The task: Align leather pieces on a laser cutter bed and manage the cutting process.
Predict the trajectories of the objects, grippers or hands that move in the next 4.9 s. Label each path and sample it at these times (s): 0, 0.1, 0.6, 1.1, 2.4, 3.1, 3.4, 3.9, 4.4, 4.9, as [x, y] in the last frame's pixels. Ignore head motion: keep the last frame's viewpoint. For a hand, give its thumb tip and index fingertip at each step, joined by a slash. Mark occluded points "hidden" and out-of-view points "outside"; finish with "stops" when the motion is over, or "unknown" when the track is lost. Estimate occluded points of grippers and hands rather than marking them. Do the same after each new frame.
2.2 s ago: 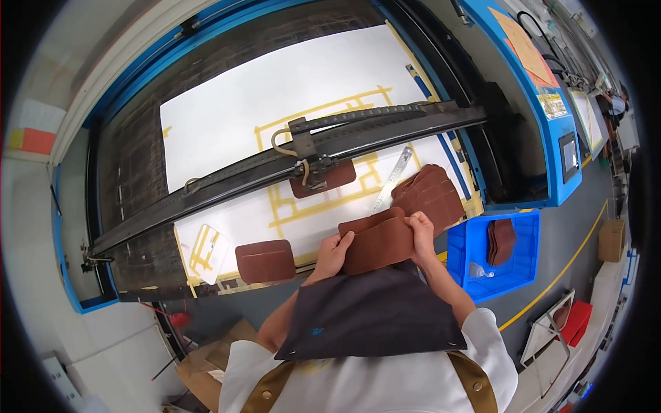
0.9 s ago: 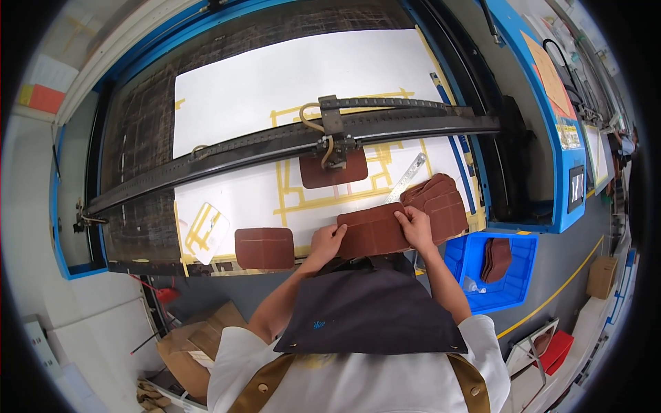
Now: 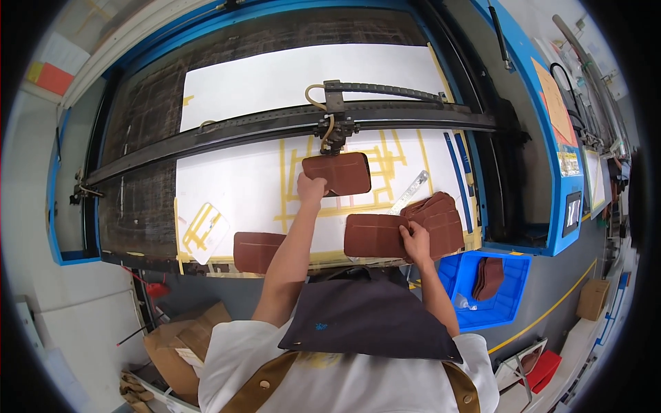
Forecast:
brown leather piece: [337, 173] [330, 184] [265, 254] stops
brown leather piece: [376, 235] [376, 236] [356, 231] [335, 185] [336, 177] stops
left hand: [321, 181]/[308, 171] [315, 188]/[308, 180] [280, 248]/[258, 226] [312, 195]/[310, 197] [316, 193]/[301, 178] [344, 194]/[343, 171] [330, 189]/[326, 168] [340, 209]/[342, 191] [338, 215]/[341, 193] unknown
right hand: [401, 227]/[403, 227] [402, 227]/[404, 228] [379, 229]/[376, 223] [359, 176]/[366, 182] [366, 180]/[367, 166] [365, 194]/[366, 182] [365, 194]/[366, 182] [350, 209]/[350, 191] [345, 215]/[348, 191] [344, 217]/[349, 193]

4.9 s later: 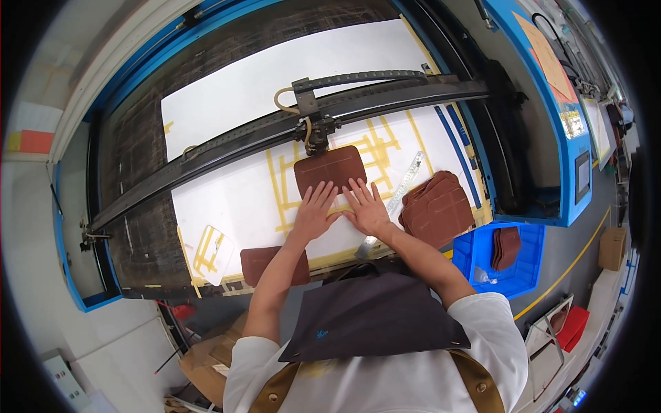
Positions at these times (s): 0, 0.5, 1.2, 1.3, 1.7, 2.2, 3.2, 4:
steel ruler: [393, 203] [393, 203] [393, 203] [393, 203] [393, 203] [393, 203] [393, 203] [339, 177]

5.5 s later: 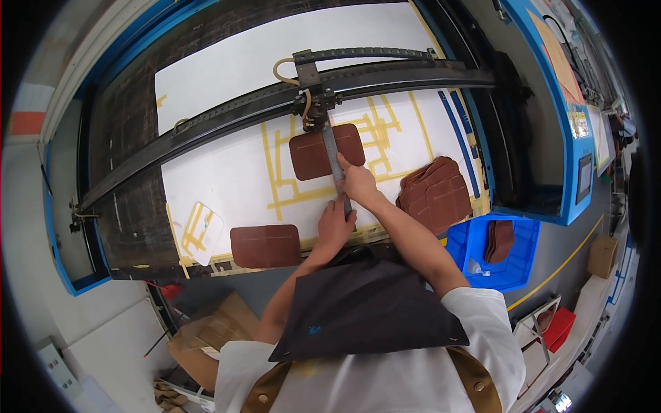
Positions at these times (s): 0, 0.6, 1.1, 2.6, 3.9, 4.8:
steel ruler: [336, 165] [335, 165] [333, 162] [336, 175] stops
left hand: [353, 213]/[343, 192] [352, 214]/[341, 193] [350, 213]/[340, 193] [355, 138]/[355, 120] [331, 156]/[325, 142] [329, 163]/[339, 149]
right hand: [343, 183]/[340, 153] [341, 184]/[340, 153] [336, 181]/[337, 153] [337, 183]/[338, 167] [339, 186]/[341, 153] [339, 183]/[340, 153]

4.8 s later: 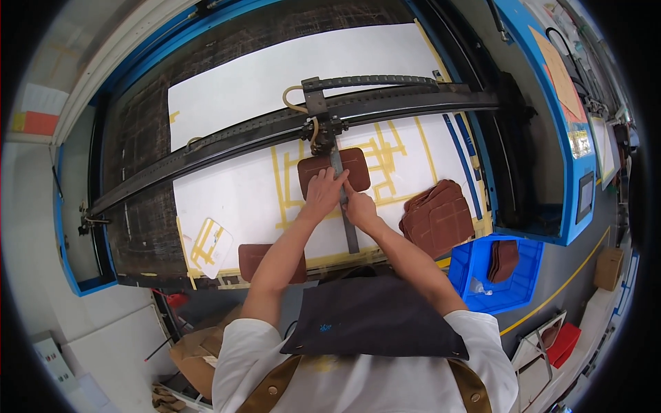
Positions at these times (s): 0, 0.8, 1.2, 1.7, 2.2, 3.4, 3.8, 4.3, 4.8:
steel ruler: [344, 200] [345, 200] [345, 200] [344, 199] [344, 199] [361, 190] [387, 195] stops
left hand: [336, 185]/[346, 172] [333, 186]/[345, 171] [332, 186]/[344, 171] [330, 185]/[345, 171] [328, 184]/[343, 170] [344, 233]/[343, 226] [338, 246]/[343, 240] stops
right hand: [345, 205]/[347, 175] [358, 155]/[365, 149] [364, 156]/[370, 157] [358, 164]/[366, 166] [353, 215]/[357, 209] [363, 212]/[367, 209] [505, 225]/[514, 219] [588, 209]/[588, 207] [592, 211]/[592, 206]

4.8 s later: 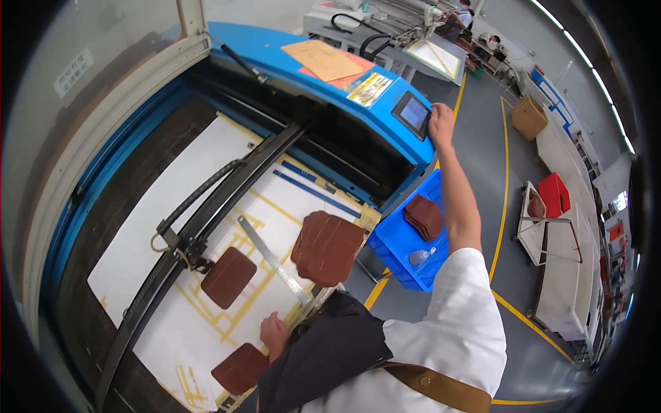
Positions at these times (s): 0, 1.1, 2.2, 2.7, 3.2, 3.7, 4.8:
brown leather piece: [328, 250] [328, 250] [302, 264] [293, 294] [291, 293] [289, 291] [286, 300]
left hand: [277, 319]/[277, 313] [278, 319]/[277, 313] [291, 291]/[293, 280] [276, 294]/[273, 287] [259, 299]/[267, 304] [259, 298]/[264, 303] [277, 314]/[270, 309]
right hand: [436, 108]/[434, 106] [451, 146]/[455, 142] [321, 266]/[321, 249] [302, 278]/[289, 275] [300, 264]/[302, 265] [295, 256]/[300, 258] [289, 270]/[292, 268]

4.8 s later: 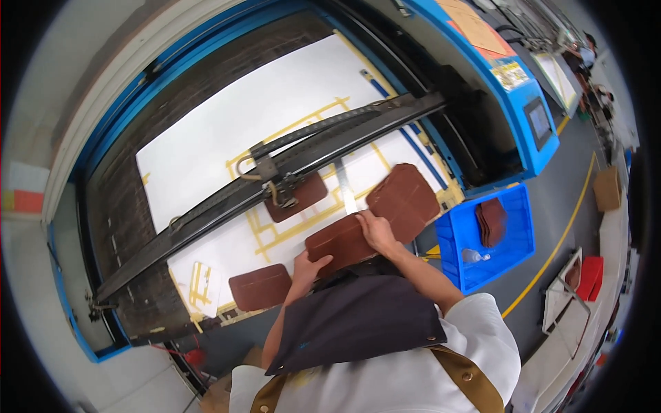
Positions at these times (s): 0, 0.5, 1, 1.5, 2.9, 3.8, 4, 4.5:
brown leather piece: [297, 197] [297, 197] [297, 197] [297, 197] [295, 193] [273, 266] [263, 291] [259, 291]
brown leather piece: [342, 244] [342, 240] [346, 236] [343, 240] [351, 239] [358, 236] [355, 238] [329, 235]
left hand: [328, 256]/[322, 246] [327, 259]/[323, 251] [305, 252]/[300, 248] [282, 237]/[278, 235] [274, 204]/[260, 199] [268, 266]/[264, 248] [254, 300]/[249, 287] [312, 246]/[301, 226]
right hand: [359, 217]/[361, 216] [360, 213]/[363, 212] [360, 213]/[364, 209] [360, 223]/[362, 217] [371, 224]/[372, 218] [376, 222]/[376, 216] [375, 223]/[375, 217] [339, 222]/[338, 219]

